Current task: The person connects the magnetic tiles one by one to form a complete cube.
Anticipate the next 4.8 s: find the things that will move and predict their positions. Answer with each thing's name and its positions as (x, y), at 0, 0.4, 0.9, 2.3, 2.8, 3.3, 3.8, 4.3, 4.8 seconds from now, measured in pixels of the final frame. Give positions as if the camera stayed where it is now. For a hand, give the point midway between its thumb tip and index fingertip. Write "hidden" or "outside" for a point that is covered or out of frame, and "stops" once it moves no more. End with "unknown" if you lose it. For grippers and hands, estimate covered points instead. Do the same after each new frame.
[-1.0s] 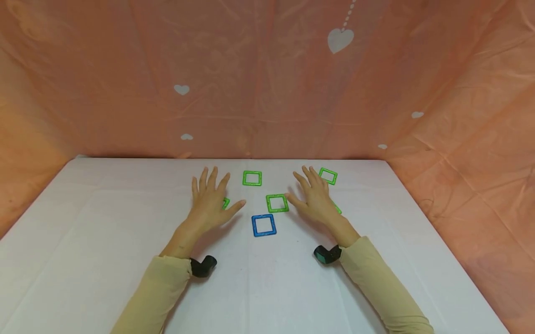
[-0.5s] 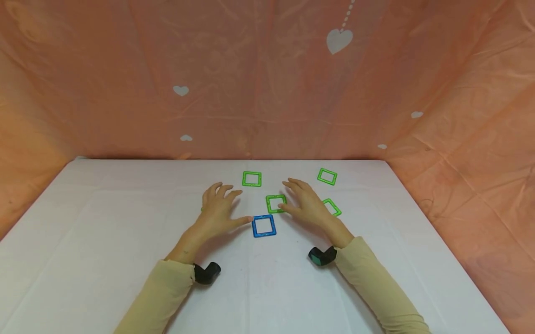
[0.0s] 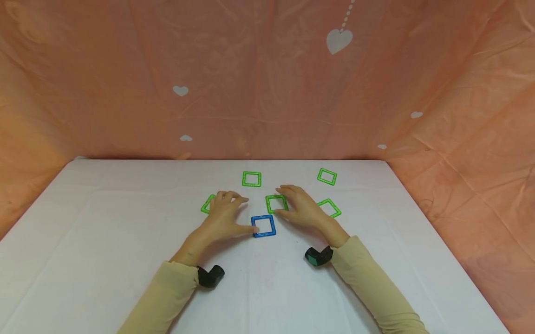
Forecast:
blue square magnetic tile: (263, 225) (263, 225) (263, 225) (264, 215) stops
left hand: (250, 215) (254, 225) (254, 228) (255, 214) stops

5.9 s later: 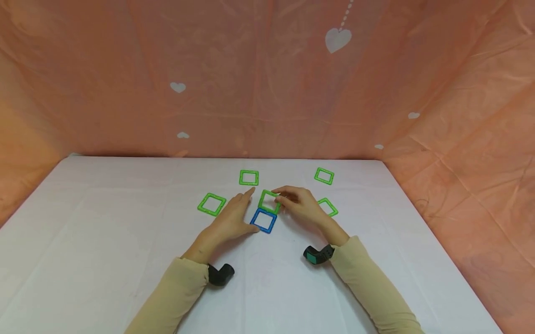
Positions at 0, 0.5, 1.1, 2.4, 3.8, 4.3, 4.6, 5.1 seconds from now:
green square magnetic tile: (326, 208) (326, 208) hidden (325, 207) (299, 203) (290, 205) (288, 205) (281, 208)
right hand: (271, 196) (267, 195) (293, 194) (320, 207) (294, 197) (286, 201) (283, 202) (278, 206)

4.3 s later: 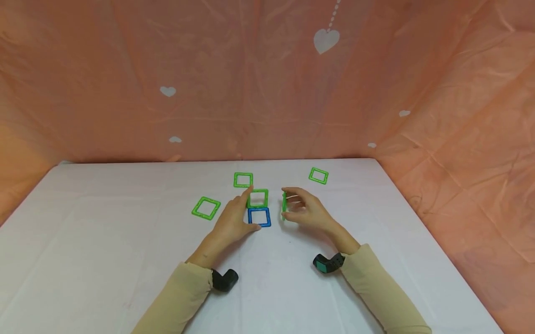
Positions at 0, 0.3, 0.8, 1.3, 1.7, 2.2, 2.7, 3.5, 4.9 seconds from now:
green square magnetic tile: (258, 199) (258, 199) (258, 198) (259, 199) (258, 201) (259, 201) (257, 201) (253, 204) (244, 209)
green square magnetic tile: (284, 206) (282, 206) (275, 210) (275, 210) (272, 209) (270, 208) (270, 206) (269, 203) (256, 200)
right hand: (280, 203) (277, 203) (272, 207) (270, 209) (268, 208) (266, 208) (268, 204) (270, 201) (264, 198)

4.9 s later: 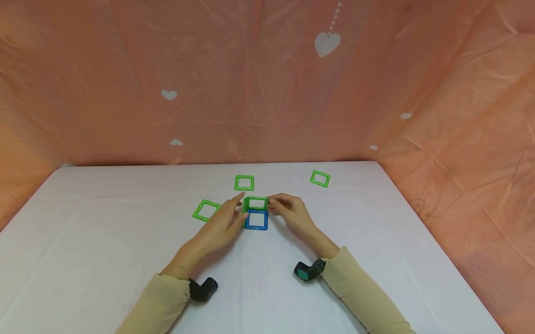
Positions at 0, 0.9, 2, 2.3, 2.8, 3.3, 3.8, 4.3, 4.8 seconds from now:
blue square magnetic tile: (257, 220) (247, 219) stops
green square magnetic tile: (245, 212) (234, 211) stops
green square magnetic tile: (257, 203) (246, 203) stops
green square magnetic tile: (244, 183) (244, 183) (244, 183) (244, 183) (248, 185) (258, 191) (267, 196) (269, 203) (266, 206)
left hand: (242, 204) (234, 205) stops
right hand: (265, 201) (255, 200) (247, 185) (243, 183) (245, 187) (256, 193) (265, 197) (266, 205) (263, 207)

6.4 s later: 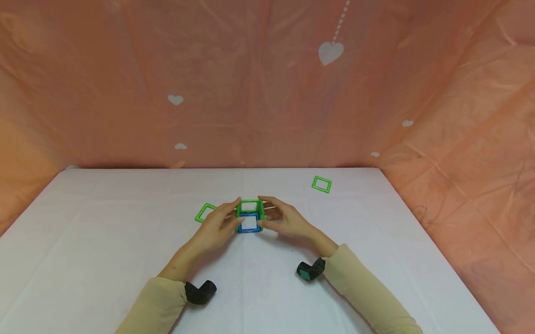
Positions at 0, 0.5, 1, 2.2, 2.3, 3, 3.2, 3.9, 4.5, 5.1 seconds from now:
blue square magnetic tile: (249, 223) (257, 222) (263, 221) stops
green square magnetic tile: (238, 215) (246, 214) (252, 216) (251, 218) (250, 218) (252, 221) (255, 224) (263, 228) stops
green square magnetic tile: (249, 206) (258, 206) (262, 204) (259, 206) (258, 206) (256, 207) (254, 208) (253, 214) stops
green square magnetic tile: (262, 215) (270, 214) (275, 213) (274, 212) (273, 211) (272, 210) (270, 209) (265, 207) stops
left hand: (238, 209) (247, 208) (253, 207) (249, 207) (249, 208) (247, 208) (248, 210) (253, 211) stops
right hand: (256, 211) (265, 207) stops

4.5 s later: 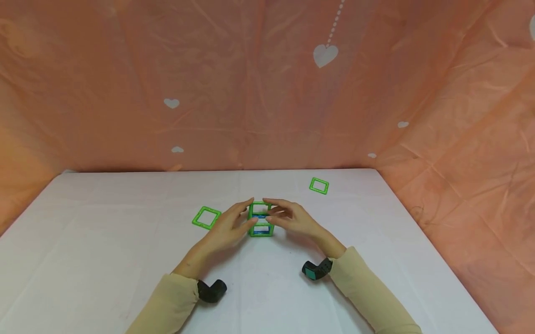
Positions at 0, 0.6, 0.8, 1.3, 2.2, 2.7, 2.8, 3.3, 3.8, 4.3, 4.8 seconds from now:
green square magnetic tile: (318, 186) (318, 186) (318, 186) (318, 186) (318, 186) (317, 186) (317, 186) (316, 189) (314, 192) (308, 198) (302, 197)
right hand: (263, 211) (265, 208) (272, 202) (286, 194) (306, 183) (309, 182) (308, 183) (311, 189) (308, 191) (302, 193) (297, 190)

